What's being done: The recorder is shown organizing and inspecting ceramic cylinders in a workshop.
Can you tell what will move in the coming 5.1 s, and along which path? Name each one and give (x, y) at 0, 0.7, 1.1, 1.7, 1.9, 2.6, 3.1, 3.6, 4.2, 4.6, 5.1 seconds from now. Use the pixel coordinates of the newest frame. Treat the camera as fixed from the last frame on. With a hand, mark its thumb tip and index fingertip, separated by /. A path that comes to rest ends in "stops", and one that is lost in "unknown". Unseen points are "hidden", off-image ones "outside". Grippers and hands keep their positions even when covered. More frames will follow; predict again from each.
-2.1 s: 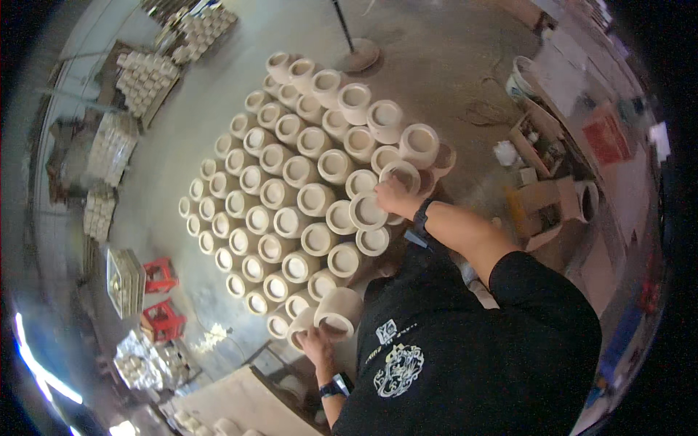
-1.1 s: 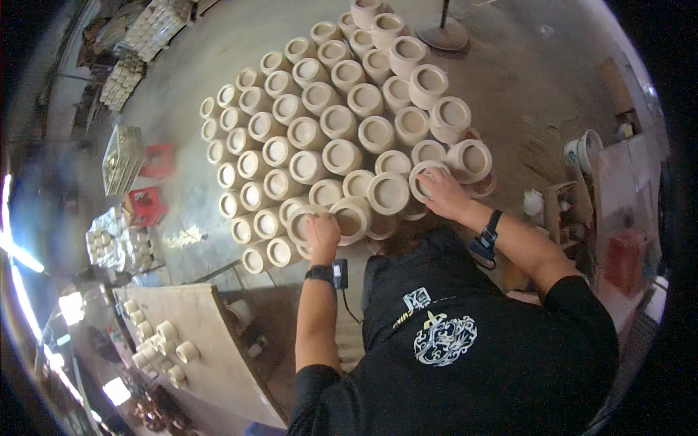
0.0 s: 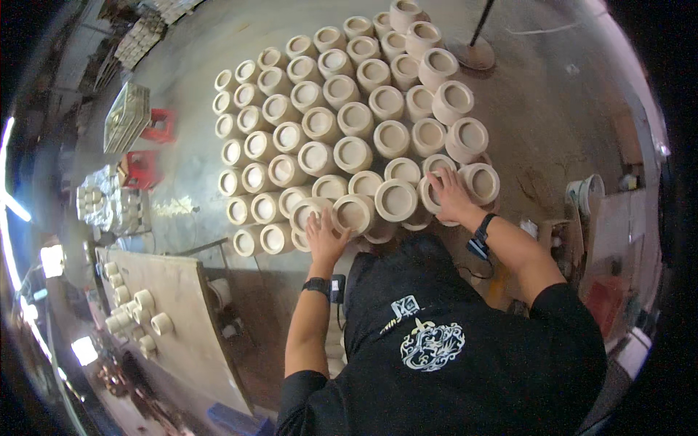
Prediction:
left hand: (349, 231)/(324, 210) (343, 337)/(336, 343) (331, 322)/(332, 321) (346, 351)/(350, 349) (358, 346)/(364, 345) (366, 349)/(369, 346) (346, 410)/(348, 409) (295, 425)/(298, 424) (244, 413)/(246, 411) (206, 386)/(207, 383) (156, 351)/(152, 346)
right hand: (440, 216)/(430, 174) (394, 250)/(377, 232) (331, 280)/(319, 276) (259, 313)/(256, 311) (245, 332)/(245, 331) (261, 373)/(263, 372) (280, 414)/(281, 411) (260, 420)/(261, 416) (228, 402)/(229, 397) (215, 387)/(216, 383) (191, 372)/(192, 367)

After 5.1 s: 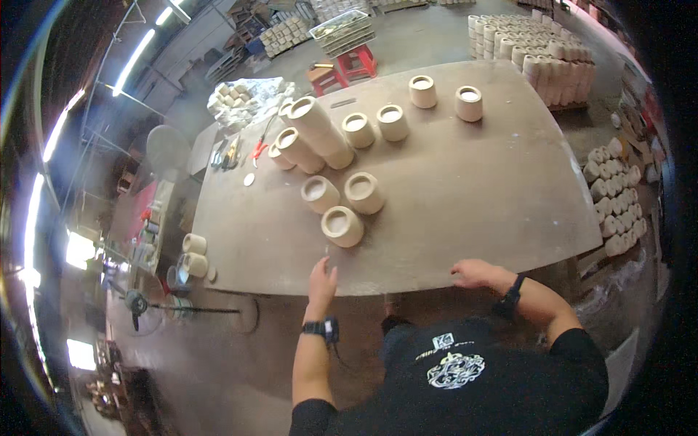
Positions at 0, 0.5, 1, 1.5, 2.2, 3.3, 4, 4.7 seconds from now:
cream ceramic cylinder: (320, 194) (314, 194) (314, 195) (320, 202) (329, 207) (574, 283) (618, 225) (608, 144)
cream ceramic cylinder: (341, 227) (341, 227) (337, 224) (341, 232) (348, 236) (570, 324) (621, 257) (616, 163)
cream ceramic cylinder: (363, 192) (363, 192) (363, 192) (369, 201) (478, 320) (431, 417) (561, 395) (644, 202)
left hand: (337, 271)/(327, 261) (346, 228)/(336, 203) (344, 224)/(341, 213) (342, 227)/(341, 223) (337, 222)/(340, 217) (549, 291)/(549, 282) (594, 255)/(591, 249) (594, 175)/(586, 175)
right hand: (454, 283)/(452, 274) (406, 257)/(406, 249) (387, 222)/(386, 214) (373, 218)/(375, 217) (463, 327)/(472, 330) (425, 421)/(428, 417) (551, 403)/(557, 401) (640, 220)/(644, 216)

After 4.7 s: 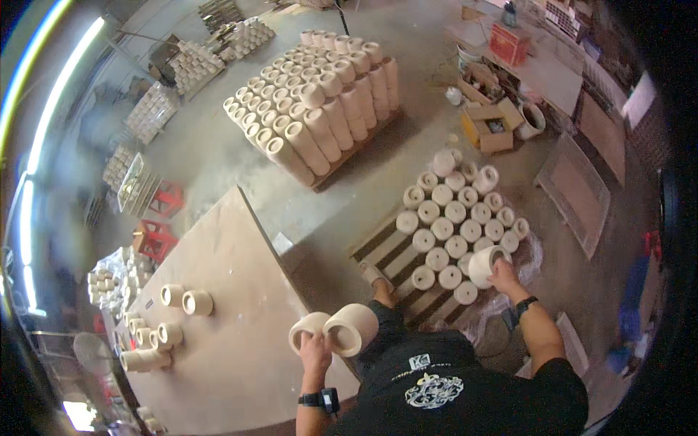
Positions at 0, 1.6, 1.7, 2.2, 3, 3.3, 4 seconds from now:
cream ceramic cylinder: (311, 332) (222, 160) (225, 156) (261, 136) stops
cream ceramic cylinder: (350, 329) (243, 155) (246, 153) (276, 139) (282, 144) stops
cream ceramic cylinder: (487, 266) (303, 115) stops
left hand: (330, 336)/(324, 332) (236, 163)/(233, 166) (239, 161)/(236, 163) (274, 144)/(273, 143) (269, 145)/(273, 135) (269, 146)/(268, 138) (269, 143)/(268, 139)
right hand: (488, 281)/(497, 271) (311, 125)/(309, 123) (310, 125)/(308, 122) (281, 149)/(299, 144) (288, 149)/(303, 149) stops

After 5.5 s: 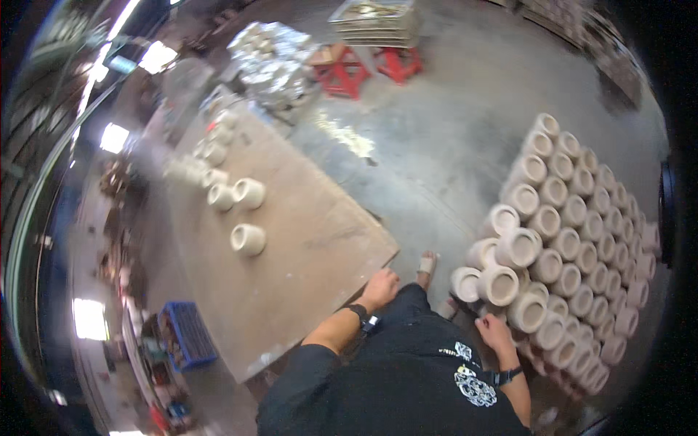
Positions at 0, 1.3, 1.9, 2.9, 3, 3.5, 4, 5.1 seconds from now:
cream ceramic cylinder: (249, 240) (249, 240) (249, 240) (254, 252) (257, 255) (268, 238) (274, 231) (285, 237)
left hand: (396, 283)/(395, 280) (360, 287)/(360, 286) (350, 246)/(348, 247) (273, 255)/(267, 264) (270, 256)/(264, 265) (282, 236)/(276, 240) (276, 214)/(276, 224) (283, 213)/(291, 208)
right hand: (477, 322)/(482, 324) (386, 232)/(392, 231) (426, 176)/(431, 176) (424, 108)/(426, 109) (423, 99)/(425, 100) (346, 85)/(351, 85) (310, 101)/(311, 99) (283, 108)/(285, 105)

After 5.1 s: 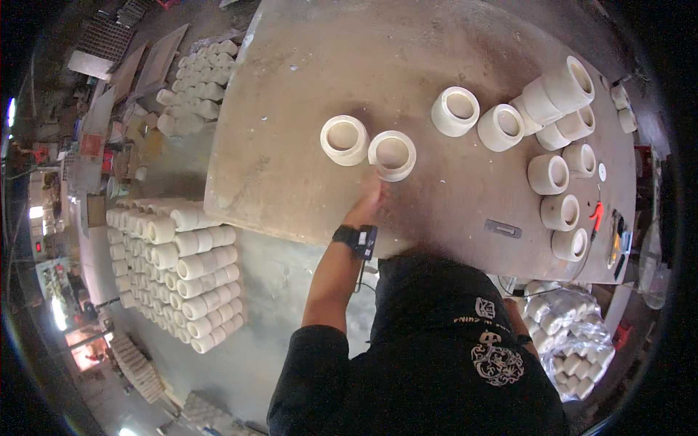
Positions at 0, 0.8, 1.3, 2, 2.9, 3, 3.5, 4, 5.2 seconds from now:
cream ceramic cylinder: (345, 140) (333, 152) (334, 192) (325, 243) (368, 220) (385, 206) (488, 204) (512, 218) (515, 228)
left hand: (371, 164)/(378, 174) (327, 176)/(328, 162) (318, 181)/(341, 164) (324, 210)/(334, 204) (363, 205)/(394, 186) (379, 200)/(401, 176) (481, 257)/(472, 199) (496, 262)/(498, 185) (476, 191)/(504, 199)
right hand: (497, 300)/(497, 306) (494, 301)/(492, 298) (499, 256)/(498, 258) (483, 243)/(483, 234) (460, 272)/(477, 205) (453, 279)/(482, 182) (530, 193)/(493, 178) (541, 210)/(512, 187) (527, 285)/(552, 211)

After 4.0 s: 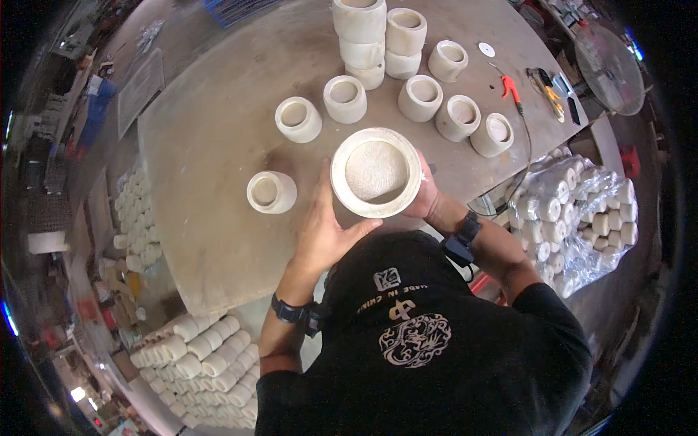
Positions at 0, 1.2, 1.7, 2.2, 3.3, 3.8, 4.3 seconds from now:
cream ceramic cylinder: (376, 172) (370, 182) (357, 193) (342, 201) (360, 205) (362, 195) (388, 184)
left hand: (379, 222)/(328, 163) (310, 183)/(351, 165) (295, 184)/(347, 163) (309, 181)/(345, 162) (300, 181)/(351, 169) (306, 180)/(350, 166) (359, 183)/(344, 147)
right hand: (408, 140)/(366, 146) (410, 224)/(404, 136) (389, 247)/(392, 147) (380, 240)/(380, 155) (384, 179)/(370, 162) (394, 203)/(395, 148) (434, 172)/(410, 140)

